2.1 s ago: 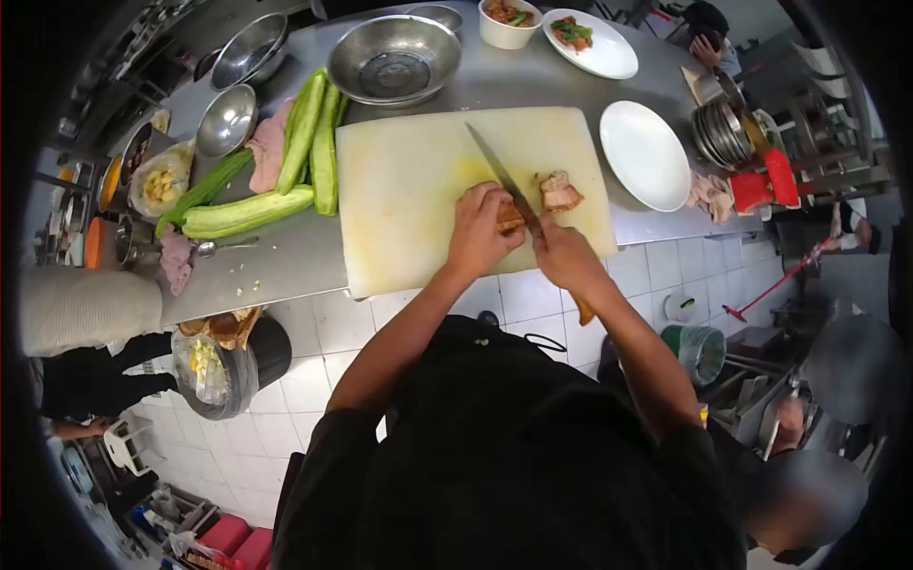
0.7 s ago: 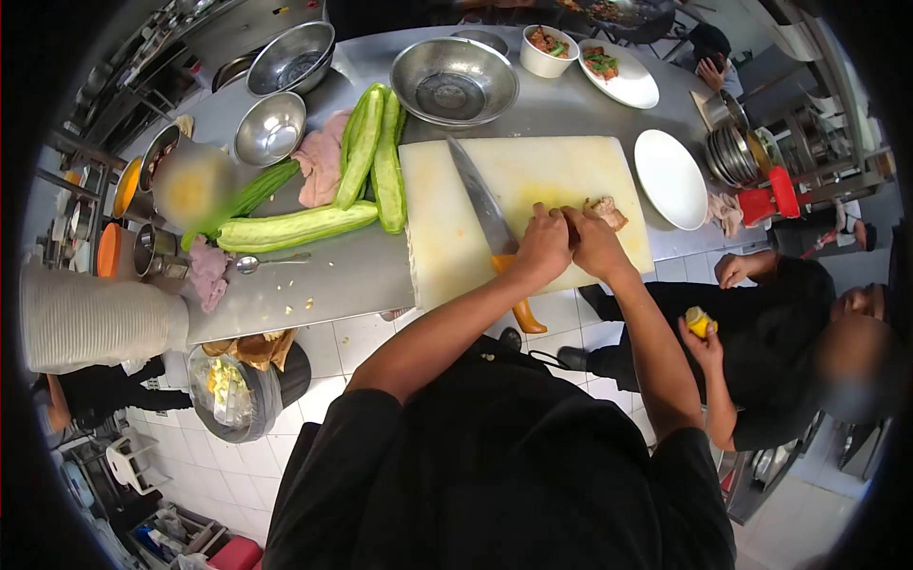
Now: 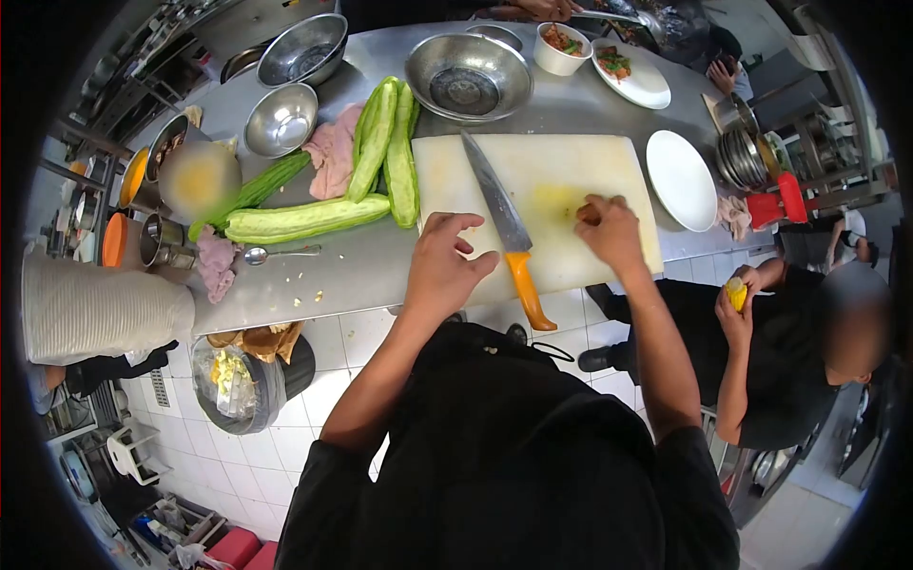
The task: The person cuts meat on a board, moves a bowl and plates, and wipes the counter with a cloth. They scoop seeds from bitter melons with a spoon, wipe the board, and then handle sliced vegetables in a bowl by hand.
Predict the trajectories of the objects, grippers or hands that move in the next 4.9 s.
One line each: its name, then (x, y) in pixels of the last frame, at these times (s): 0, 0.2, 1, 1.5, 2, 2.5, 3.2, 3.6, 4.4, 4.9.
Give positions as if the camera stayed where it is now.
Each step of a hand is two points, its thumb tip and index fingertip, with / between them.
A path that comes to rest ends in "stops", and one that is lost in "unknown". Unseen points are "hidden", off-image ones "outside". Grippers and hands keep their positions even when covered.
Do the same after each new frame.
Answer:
browned pork pieces: (589, 214) (616, 207) (611, 207) (683, 186) (679, 191) (684, 198) (686, 197) (694, 179) (704, 217) (705, 218)
white plate: (682, 180) (682, 180) (682, 180) (682, 180) (682, 180) (682, 181) (686, 180) (695, 162) (704, 194) (704, 197)
left hand: (494, 258)/(480, 225) (502, 267)/(495, 235) (523, 285)/(515, 251) (469, 291)/(453, 261) (428, 354)/(407, 338) (431, 345)/(413, 334) (438, 363)/(420, 354) (507, 279)/(505, 282) (555, 44)/(550, 56) (558, 49)/(552, 60)
right hand: (582, 227)/(588, 203) (616, 213)/(618, 189) (609, 221)/(617, 191) (678, 174)/(681, 176) (674, 190)/(691, 179) (705, 220)/(697, 223) (694, 219)/(694, 210) (707, 206)/(707, 194) (722, 242)/(718, 232) (722, 245)/(719, 233)

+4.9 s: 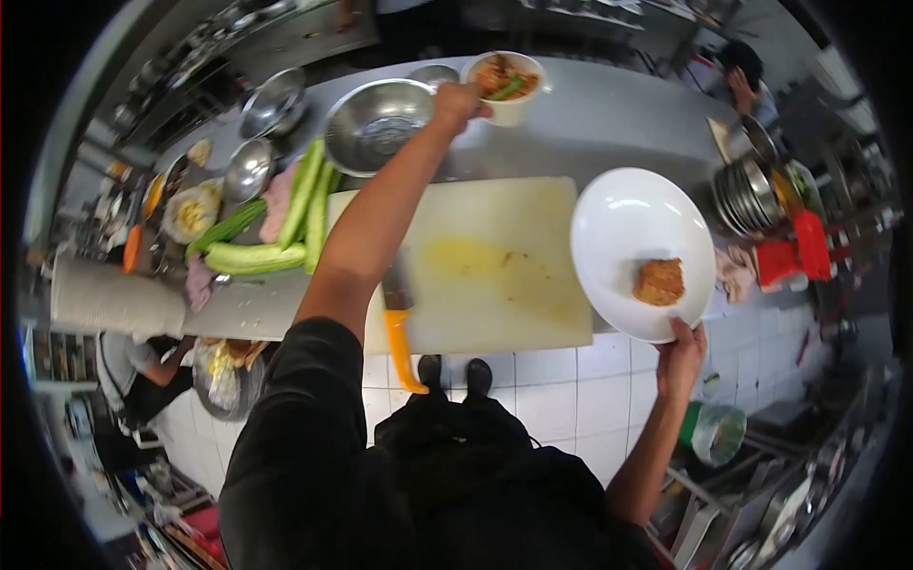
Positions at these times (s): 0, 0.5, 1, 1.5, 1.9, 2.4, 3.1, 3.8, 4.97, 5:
browned pork pieces: (659, 281) (645, 277) (386, 378) (222, 453) (173, 449) (169, 500) (179, 559) (181, 569) hidden hidden
white plate: (642, 255) (616, 266) (308, 400) (204, 462) (171, 458) (176, 504) (181, 557) (182, 568) hidden hidden
paper bowl of stir-fried food: (505, 85) (278, 319) (191, 540) outside (171, 566) outside outside outside stops
left hand: (476, 83)/(477, 97) (233, 353)/(246, 355) (206, 556)/(211, 554) outside outside outside outside outside outside outside
right hand: (678, 319)/(680, 301) (678, 316)/(676, 290) (417, 452)/(415, 401) (231, 490)/(222, 465) (165, 459)/(161, 445) (161, 500)/(161, 497) (174, 556)/(174, 554) (179, 567)/(180, 566) outside outside

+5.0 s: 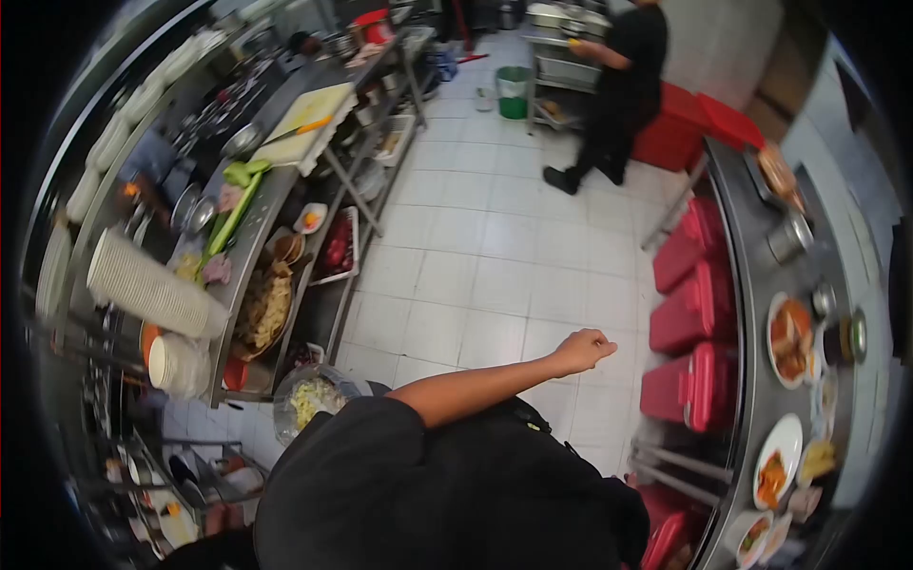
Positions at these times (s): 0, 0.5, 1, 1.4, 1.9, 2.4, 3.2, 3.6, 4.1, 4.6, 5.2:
pale pink cloth: (358, 54) (358, 54) (358, 54) (358, 54) (358, 54) (361, 46) (297, 65) (276, 95) (288, 91) (337, 81) (366, 45)
left hand: (617, 347)/(605, 350) (430, 208)/(434, 217) (320, 170)/(321, 174) (306, 156)/(308, 161) (348, 60)/(344, 60) (364, 38)/(353, 39) (292, 56)/(291, 60) (271, 83)/(262, 96) (291, 88)/(289, 93) (346, 74)/(343, 74) (362, 40)/(360, 41)
right hand: (644, 473)/(632, 473) (587, 358)/(590, 354) (464, 150)/(457, 142) (337, 115)/(332, 116) (426, 111)/(426, 113) (446, 74)/(447, 75) (431, 78)/(432, 81) (436, 82)/(438, 86) (445, 86)/(447, 91) (457, 89)/(457, 93) (453, 91)/(451, 95)

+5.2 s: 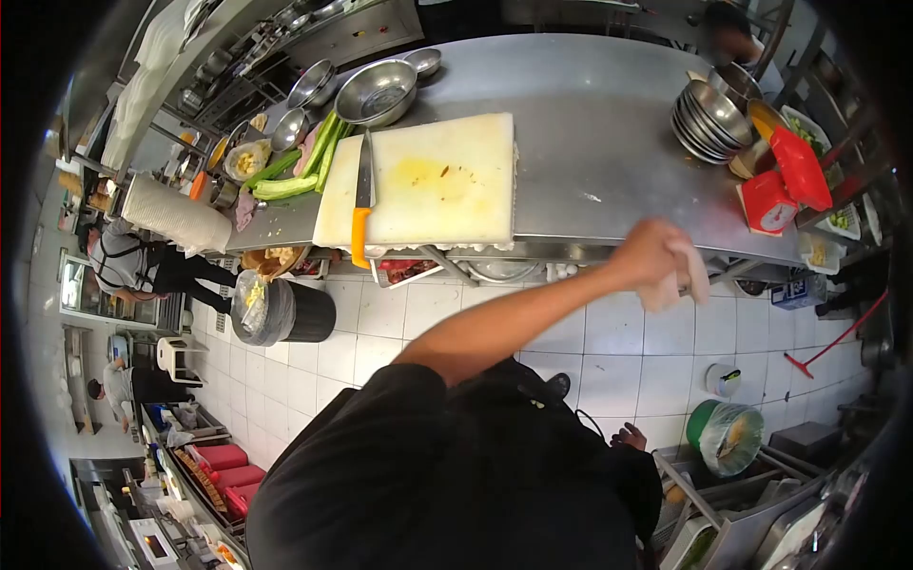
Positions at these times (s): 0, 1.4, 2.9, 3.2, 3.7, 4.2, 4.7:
pale pink cloth: (675, 274) (565, 324) (307, 235) (408, 157) (444, 193) (626, 180) (647, 339)
left hand: (682, 262)/(687, 250) (546, 332)/(556, 310) (249, 240)/(250, 222) (351, 145)/(355, 130) (441, 208)/(449, 193) (596, 178)/(607, 163) (609, 305)/(632, 289)
right hand: (619, 428)/(623, 418) (599, 397)/(600, 390) (357, 273)/(360, 266) (444, 261)/(454, 251) (507, 259)/(514, 253) (542, 364)/(548, 362) (536, 336)/(537, 337)

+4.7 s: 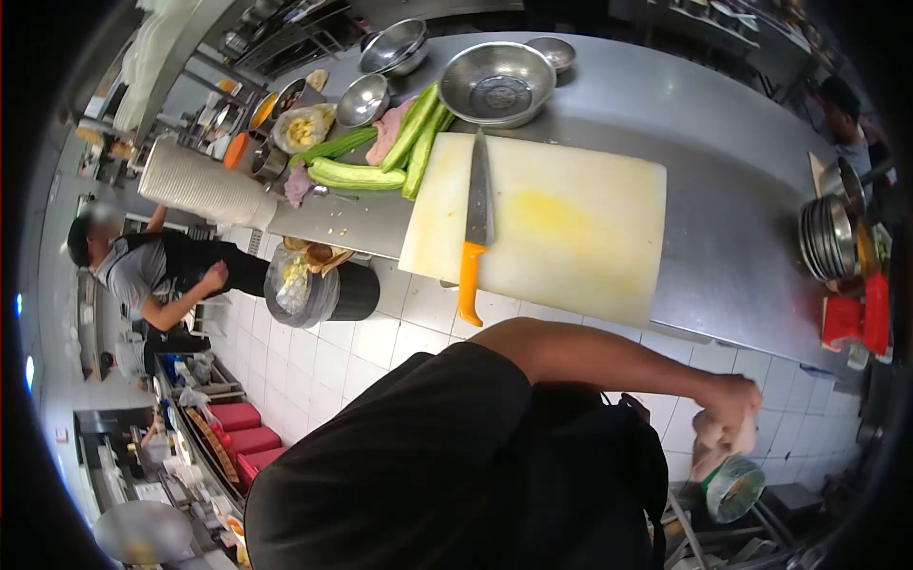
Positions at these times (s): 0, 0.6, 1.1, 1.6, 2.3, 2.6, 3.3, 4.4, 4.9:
pale pink cloth: (720, 436) (742, 261) stops
metal spoon: hidden (334, 191) (334, 191) (340, 193) (516, 382) (676, 529) hidden hidden hidden
left hand: (722, 437)/(741, 422) (631, 234)/(631, 228) (306, 198)/(305, 208) (313, 194)/(315, 197) (462, 355)/(462, 359) (660, 507)/(652, 507) (811, 445)/(812, 436) (824, 365)/(810, 366) (793, 414)/(783, 414)
right hand: (626, 407)/(623, 404) (599, 360)/(596, 356) (511, 293)/(516, 278) (429, 327)/(438, 316) (535, 444)/(555, 416) outside/(688, 567) unknown

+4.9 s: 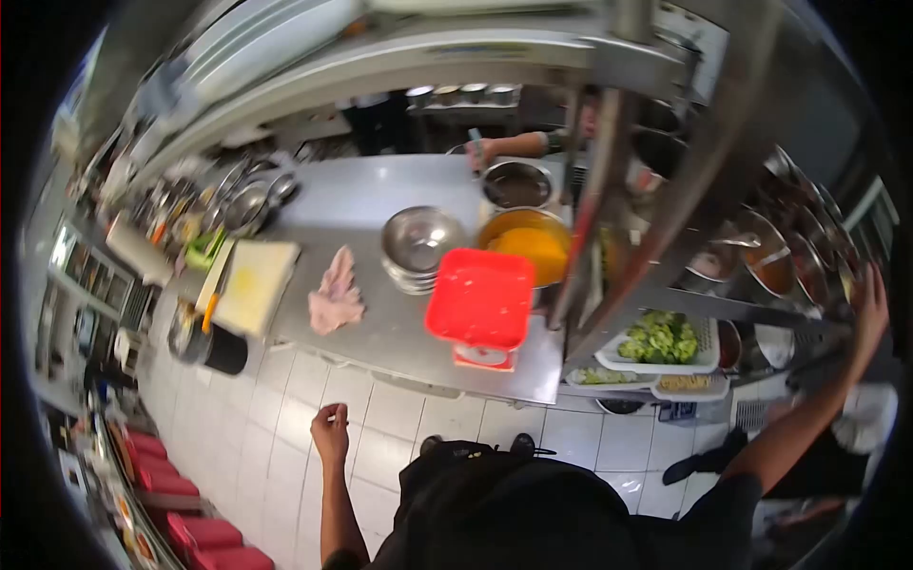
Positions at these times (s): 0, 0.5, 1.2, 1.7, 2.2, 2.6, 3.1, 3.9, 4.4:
knife with orange handle: (217, 289) (217, 289) (217, 289) (218, 286) (234, 295) (253, 324) (271, 318) (232, 319) (276, 318)
pale pink cloth: (337, 294) (337, 294) (337, 294) (337, 294) (337, 294) (338, 295) (335, 272) (227, 279) (259, 273)
left hand: (341, 407)/(342, 409) (266, 441)/(271, 442) (204, 449)/(209, 451) (179, 355)/(183, 356) (185, 313)/(187, 313) (271, 325)/(276, 310) (270, 271)/(279, 271) (202, 278)/(201, 271) (234, 274)/(226, 257)
right hand: (868, 275)/(871, 263) (394, 470)/(385, 439) (208, 353)/(212, 351) (196, 319)/(204, 307) (216, 320)/(223, 317) (222, 365)/(228, 357) (239, 351)/(248, 351) (218, 345)/(226, 334) (251, 354)/(259, 355)

